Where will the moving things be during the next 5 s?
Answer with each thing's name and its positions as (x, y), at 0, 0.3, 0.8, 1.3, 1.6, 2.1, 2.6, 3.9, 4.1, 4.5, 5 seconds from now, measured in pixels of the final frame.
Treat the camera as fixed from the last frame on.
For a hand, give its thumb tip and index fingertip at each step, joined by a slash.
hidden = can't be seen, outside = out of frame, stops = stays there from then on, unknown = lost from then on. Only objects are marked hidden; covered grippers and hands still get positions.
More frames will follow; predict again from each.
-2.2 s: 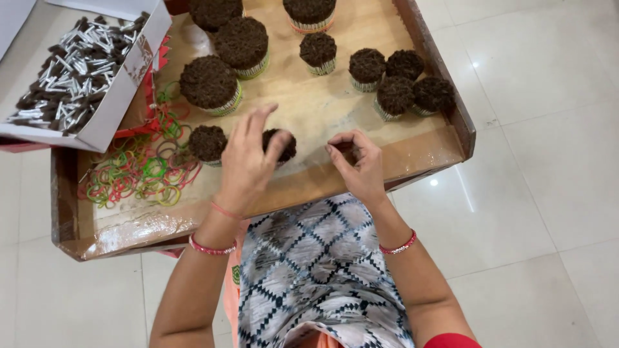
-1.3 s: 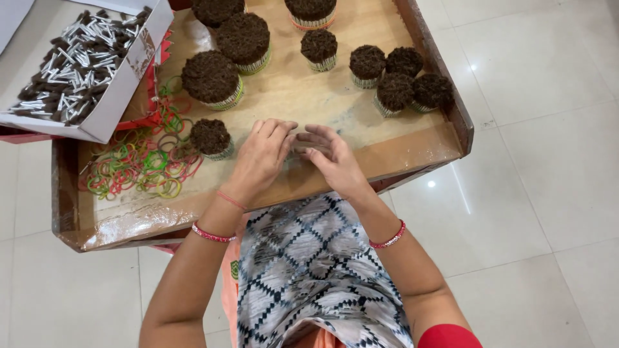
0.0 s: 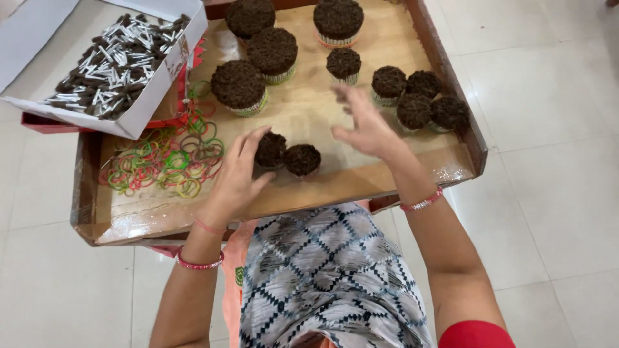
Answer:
bundle of brown brush heads: (302, 160) (302, 160) (302, 160) (297, 160) (300, 159) (299, 163) (299, 163) (299, 163) (299, 163) (299, 163) (297, 147)
bundle of brown brush heads: (270, 151) (278, 148) (274, 148) (270, 148) (274, 149) (268, 148) (270, 147) (268, 149) (268, 149) (268, 149) (272, 138)
bundle of brown brush heads: (343, 66) (346, 66) (299, 126) (301, 132) (299, 132) (298, 131) (301, 130) (298, 133) (298, 133) (298, 133) (302, 126)
red rubber band: hidden hidden hidden hidden hidden hidden hidden (283, 215) (292, 234) (288, 133) (301, 170)
left hand: (272, 178)/(268, 128) (280, 174)/(268, 127) (276, 171)/(261, 127) (287, 180)/(253, 123) (290, 181)/(256, 123) (273, 173)/(248, 123) (273, 173)/(251, 124) (271, 222)/(269, 197) (261, 232)/(255, 215) (234, 169)/(246, 136) (250, 143)/(261, 121)
right hand: (334, 129)/(335, 85) (350, 88)/(353, 46) (323, 184)/(314, 97) (308, 181)/(312, 110) (307, 184)/(313, 115) (323, 152)/(313, 121) (326, 151)/(318, 127) (300, 217)/(297, 203) (344, 221)/(342, 216) (338, 181)/(328, 126) (323, 163)/(312, 119)

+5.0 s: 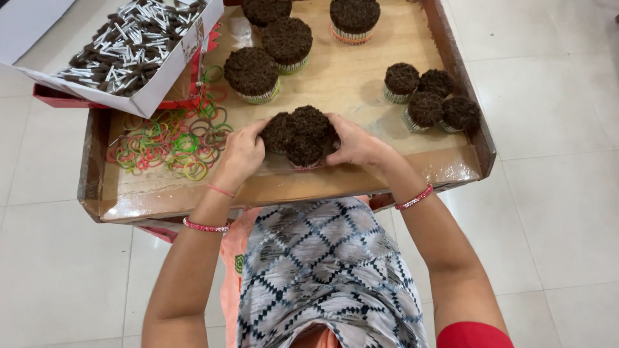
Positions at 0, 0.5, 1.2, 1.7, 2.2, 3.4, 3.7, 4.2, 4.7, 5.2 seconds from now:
left hand: (256, 136)/(269, 116) (260, 141)/(258, 120) (287, 175)/(261, 113) (286, 180)/(271, 101) (283, 172)/(267, 103) (305, 177)/(277, 102) (283, 169)/(263, 97) (290, 174)/(269, 100) (293, 179)/(269, 105) (290, 169)/(267, 110)
right hand: (328, 160)/(320, 116) (325, 165)/(328, 113) (312, 172)/(313, 110) (322, 176)/(308, 97) (304, 181)/(325, 110) (315, 175)/(313, 98) (297, 183)/(328, 111) (327, 173)/(330, 94) (313, 181)/(324, 88) (302, 178)/(311, 93)

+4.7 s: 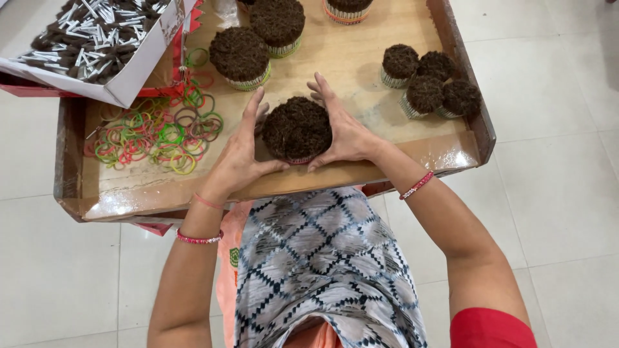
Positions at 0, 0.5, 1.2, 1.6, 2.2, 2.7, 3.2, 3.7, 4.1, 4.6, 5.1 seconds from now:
bundle of brown brush heads: (296, 130) (291, 129) (316, 143) (320, 140) (344, 123) (292, 127) (299, 132) (290, 130) (280, 124) (301, 126) (275, 117)
red rubber band: hidden hidden hidden (299, 135) (343, 107) hidden hidden hidden hidden hidden hidden
dark brown rubber band: hidden hidden hidden hidden (296, 190) (239, 129) stops
left hand: (287, 169)/(260, 90) (284, 158)/(258, 95) (309, 184)/(337, 157) (327, 180)/(349, 166) (281, 178)/(280, 174) (264, 147)/(262, 103) (304, 176)/(271, 92) (294, 173)/(273, 85) (283, 167)/(264, 78) (303, 154)/(304, 84) (263, 153)/(245, 81)
right hand: (309, 170)/(319, 71) (297, 167)/(305, 76) (331, 157)/(316, 135) (336, 155)/(323, 152) (370, 140)/(331, 118) (291, 161)/(313, 91) (317, 166)/(329, 101) (314, 159)/(310, 113) (303, 157)/(312, 123) (370, 126)/(371, 107) (327, 148)/(315, 111)

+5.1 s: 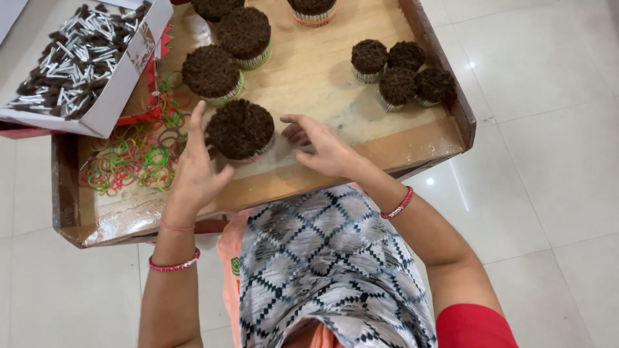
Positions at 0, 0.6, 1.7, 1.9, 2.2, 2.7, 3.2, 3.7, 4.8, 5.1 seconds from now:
bundle of brown brush heads: (240, 131) (235, 139) (270, 137) (264, 143) (273, 143) (280, 148) (268, 138) (263, 138) (253, 140) (253, 140)
red rubber band: hidden hidden hidden hidden hidden (282, 131) (271, 124) hidden hidden hidden
left hand: (236, 167)/(202, 103) (242, 173)/(203, 107) (237, 165)/(230, 136) (249, 178)/(268, 146) (269, 181)/(285, 165) (273, 201)/(272, 192) (267, 213)/(269, 208) (236, 148)/(230, 122) (193, 166)/(180, 148) (157, 191)/(139, 179)
right hand: (300, 153)/(283, 119) (276, 164)/(261, 97) (289, 154)/(276, 130) (292, 155)/(280, 132) (304, 151)/(295, 144) (313, 154)/(276, 139) (295, 144)/(267, 129) (264, 167)/(291, 101) (300, 159)/(312, 116) (242, 207)/(239, 191)

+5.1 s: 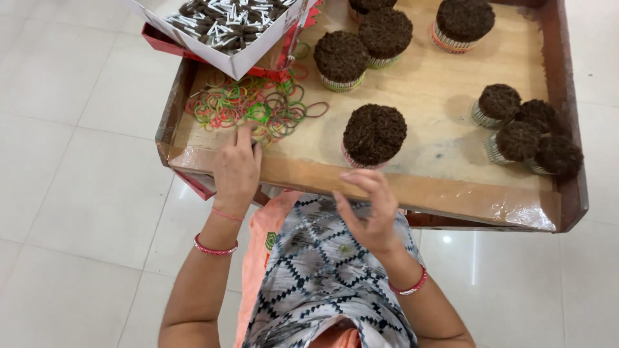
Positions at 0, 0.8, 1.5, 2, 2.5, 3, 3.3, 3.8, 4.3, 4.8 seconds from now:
bundle of brown brush heads: (373, 136) (373, 136) (374, 135) (377, 134) (384, 132) (386, 135) (383, 134) (388, 136) stops
yellow rubber band: hidden (370, 179) (364, 164) hidden hidden hidden hidden hidden hidden hidden
left hand: (261, 143)/(253, 126) (321, 187)/(339, 184) (337, 123)/(355, 106) (357, 168)/(357, 111) (360, 160)/(360, 99) (341, 151)/(340, 104) (262, 130)/(258, 116) (288, 119)/(283, 105) (269, 130)/(272, 120) (265, 113)/(265, 97)
right hand: (338, 191)/(349, 176) (411, 203)/(412, 190) (390, 169)/(395, 123) (372, 172)/(403, 104) (372, 169)/(420, 97) (371, 167)/(434, 101) (362, 161)/(423, 105) (357, 167)/(378, 136) (338, 168)/(336, 160) (309, 149)/(312, 128)

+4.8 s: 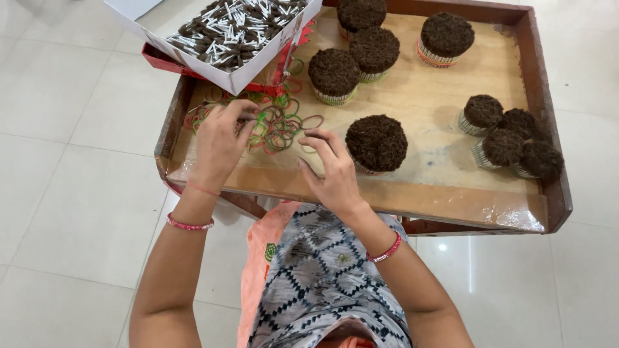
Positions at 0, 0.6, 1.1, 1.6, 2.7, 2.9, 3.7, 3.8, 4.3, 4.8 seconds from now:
bundle of brown brush heads: (375, 144) (375, 144) (375, 144) (375, 144) (373, 151) (367, 150) (376, 118) (372, 114) (391, 134) (390, 151)
green rubber band: (251, 117) (260, 139) (255, 165) (346, 214) (364, 178) hidden hidden hidden hidden hidden
yellow-green rubber band: hidden (299, 146) (305, 142) (311, 137) stops
left hand: (256, 127)/(255, 111) (256, 139)/(253, 128) (247, 168)/(244, 156) (299, 227)/(310, 224) (334, 149)/(339, 131) (356, 176)/(348, 119) (351, 143)/(359, 83) (350, 140)/(358, 82) (343, 159)/(341, 132) (350, 159)/(356, 119)
right hand: (299, 160)/(302, 139) (304, 149)/(302, 139) (271, 159)/(273, 132) (397, 228)/(395, 221) (386, 186)/(410, 145) (363, 188)/(389, 113) (363, 149)/(403, 80) (365, 146)/(405, 82) (370, 153)/(412, 95) (371, 188)/(407, 109)

